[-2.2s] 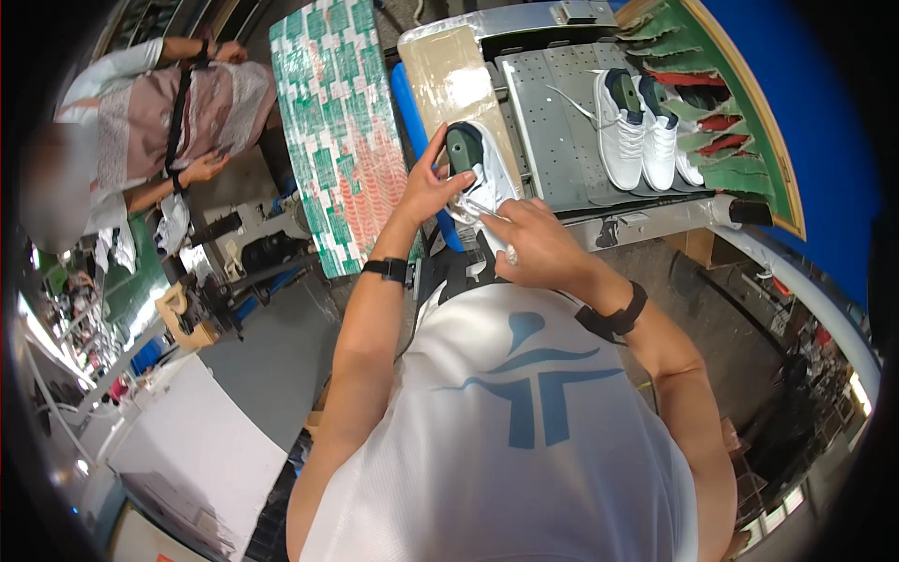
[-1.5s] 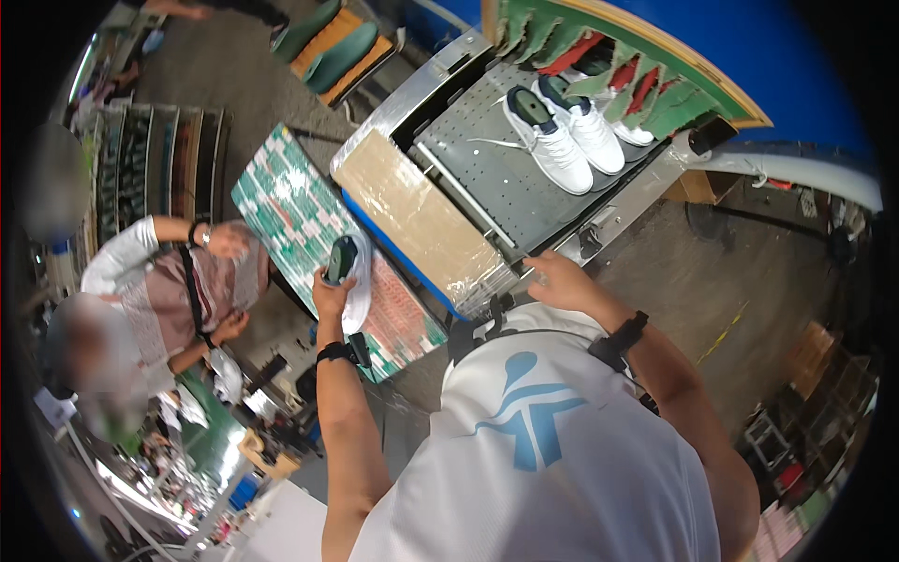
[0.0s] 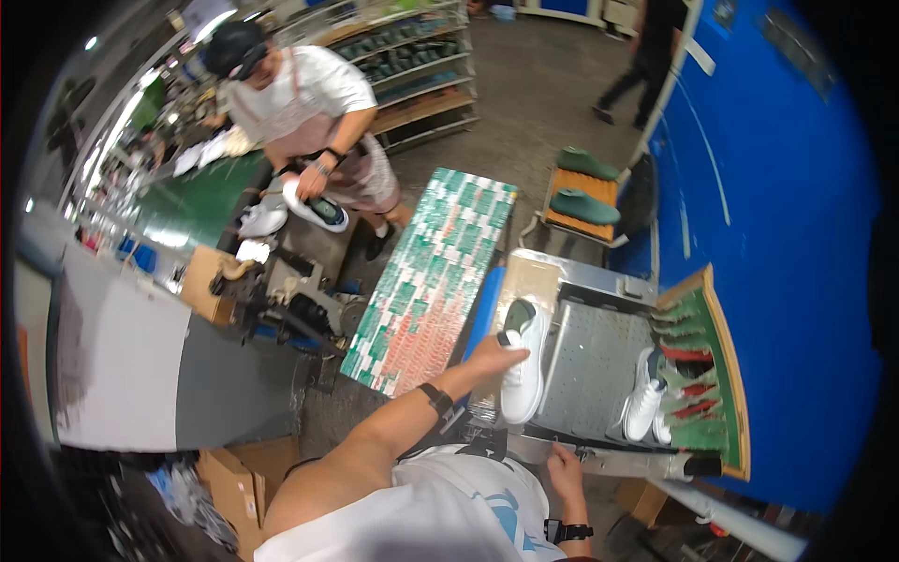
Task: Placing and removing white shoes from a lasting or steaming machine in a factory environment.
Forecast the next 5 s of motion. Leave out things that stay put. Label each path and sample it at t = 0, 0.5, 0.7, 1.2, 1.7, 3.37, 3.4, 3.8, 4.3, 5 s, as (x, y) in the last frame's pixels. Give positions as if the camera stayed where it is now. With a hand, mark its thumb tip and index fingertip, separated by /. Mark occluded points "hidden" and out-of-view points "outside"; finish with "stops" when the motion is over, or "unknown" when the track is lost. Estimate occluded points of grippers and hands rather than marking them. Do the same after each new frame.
white sneaker with green last: (523, 360) (504, 386) (499, 374) (495, 389) (499, 386) (510, 396) stops
lace hook tool with pale handle: (551, 450) (547, 409) (538, 429) (507, 425) (473, 420) (533, 411) (531, 410) (531, 451) (531, 407) (525, 428)
left hand: (526, 354)/(517, 350) (481, 376)/(482, 382) (435, 350)/(431, 350) (515, 370)/(527, 332) (514, 364)/(524, 331) (523, 370)/(525, 334) stops
right hand: (550, 460)/(554, 447) (547, 401)/(538, 401) (542, 410)/(528, 410) (499, 408)/(505, 377) (470, 441)/(471, 420) (527, 420)/(536, 391) (525, 417)/(534, 388) (532, 464)/(536, 437) (524, 413)/(532, 388) (520, 437)/(528, 404)

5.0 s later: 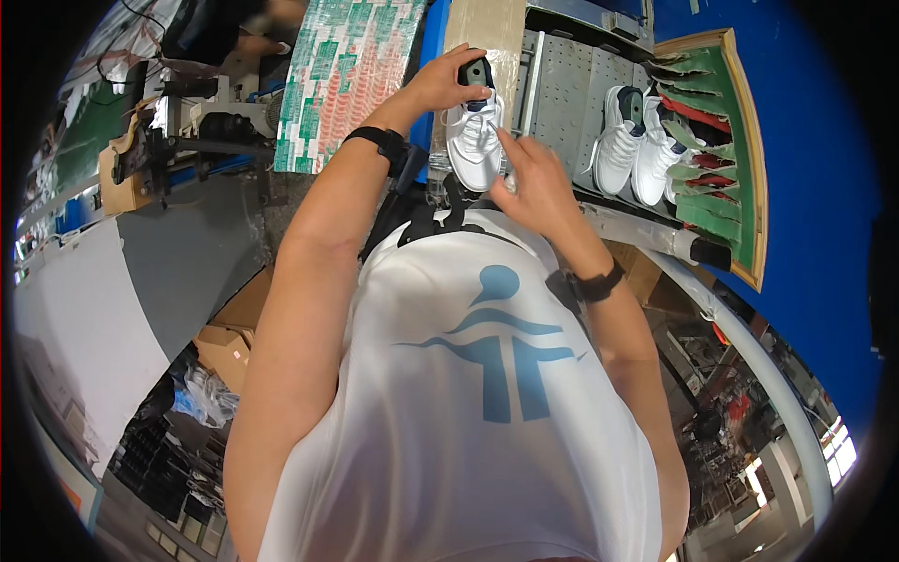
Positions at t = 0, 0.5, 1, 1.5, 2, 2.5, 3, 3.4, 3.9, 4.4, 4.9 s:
white sneaker with green last: (475, 129) (473, 128) (473, 123) (475, 126) (475, 124) (476, 123) (439, 115) (381, 67) (356, 48) stops
white sneaker with green last: (618, 140) (618, 140) (618, 140) (618, 140) (618, 140) (618, 140) (618, 140) (618, 140) (627, 138) (599, 114) (482, 119)
lace hook tool with pale handle: (506, 169) (508, 179) (504, 178) (500, 176) (502, 169) (507, 170) (540, 163) (543, 201) (534, 253) (554, 252) (501, 164)
left hand: (487, 95)/(483, 53) (486, 97)/(480, 51) (490, 98)/(483, 52) (491, 100)/(486, 54) (488, 101)/(483, 56) (488, 101)/(486, 56) (395, 101)/(402, 95) (375, 88)/(362, 52) (624, 148)/(594, 102) (579, 87)/(577, 86) (461, 118)/(455, 116)
right hand: (501, 181)/(504, 136) (500, 191)/(498, 150) (480, 173)/(480, 134) (496, 189)/(494, 148) (502, 174)/(503, 127) (508, 172)/(507, 130) (532, 169)/(540, 145) (534, 204)/(544, 187) (523, 254)/(541, 242) (548, 255)/(560, 242) (489, 174)/(500, 134)

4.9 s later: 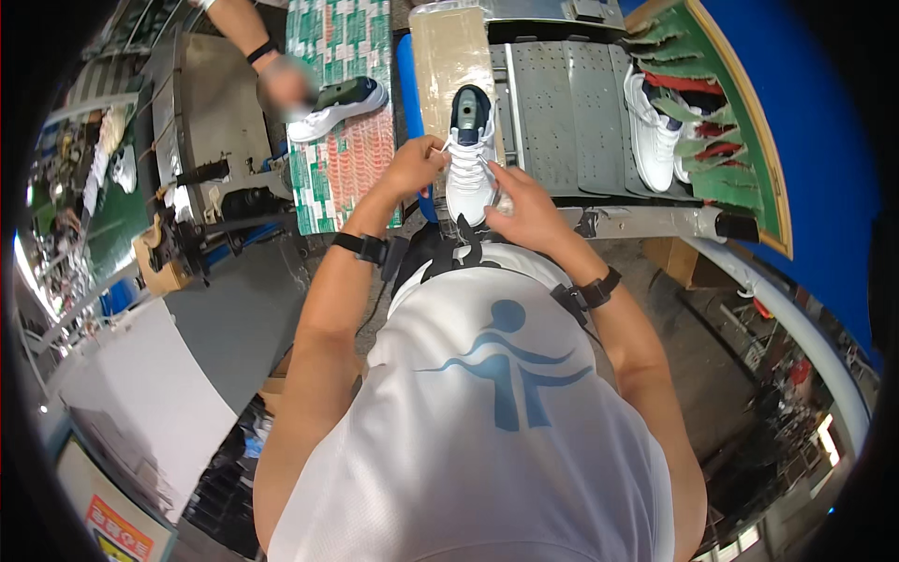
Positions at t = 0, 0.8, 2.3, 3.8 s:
white sneaker with green last: (469, 157) (462, 173) (473, 176) (471, 178)
lace hook tool with pale handle: (499, 197) (496, 185) (519, 237) (488, 213)
left hand: (453, 157)/(448, 154) (471, 149)/(478, 109) (480, 147)/(476, 105) (486, 147)/(477, 104)
right hand: (489, 210)/(492, 166) (491, 200)/(478, 164) (513, 252)/(508, 203) (485, 220)/(471, 175)

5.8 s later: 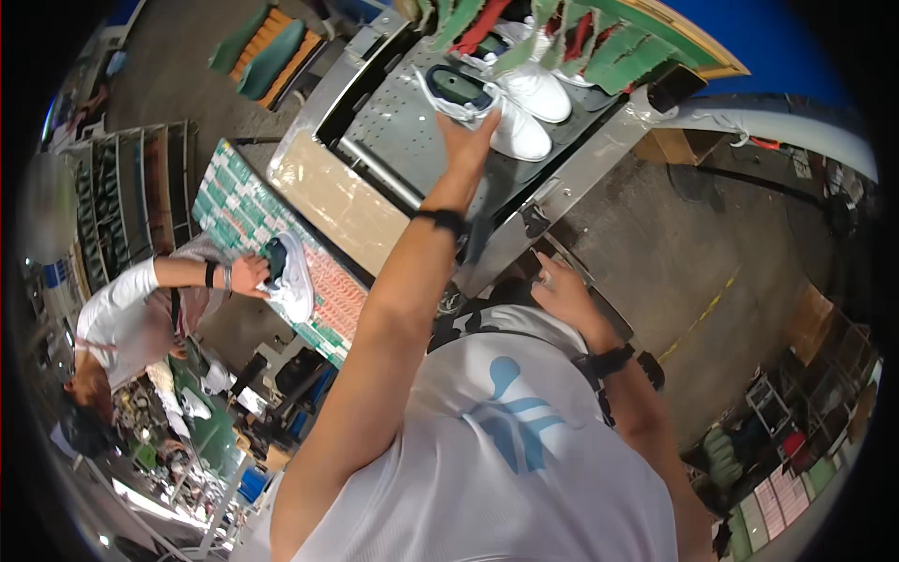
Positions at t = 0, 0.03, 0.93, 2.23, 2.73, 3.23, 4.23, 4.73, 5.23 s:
white sneaker with green last: (489, 115) (483, 114) (404, 211) (411, 260) (413, 263) stops
lace hook tool with pale handle: (542, 273) (545, 274) (553, 234) (424, 300) (455, 310) (469, 309) (499, 308) (447, 264) (476, 284)
left hand: (481, 119)/(425, 115) (501, 98)/(440, 102) (390, 211)/(393, 203) (401, 235)/(362, 193) (395, 234)/(360, 194) (396, 244)/(360, 205) (402, 232)/(358, 197) stops
right hand: (534, 287)/(540, 255) (537, 287)/(543, 255) (549, 250)/(546, 216) (424, 316)/(407, 282) (459, 324)/(425, 290) (417, 306)/(399, 269) (500, 326)/(473, 286) (445, 284)/(428, 244) (476, 306)/(460, 266)

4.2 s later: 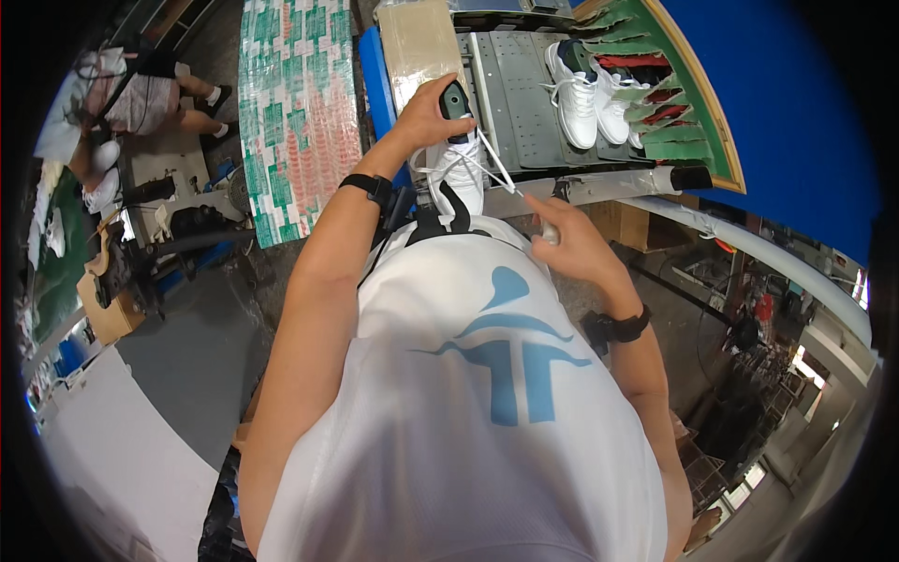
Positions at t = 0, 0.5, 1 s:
lace hook tool with pale handle: (542, 225) (501, 171) (517, 201)
right hand: (536, 240)/(524, 197) (490, 185)/(492, 146) (508, 219)/(507, 181)

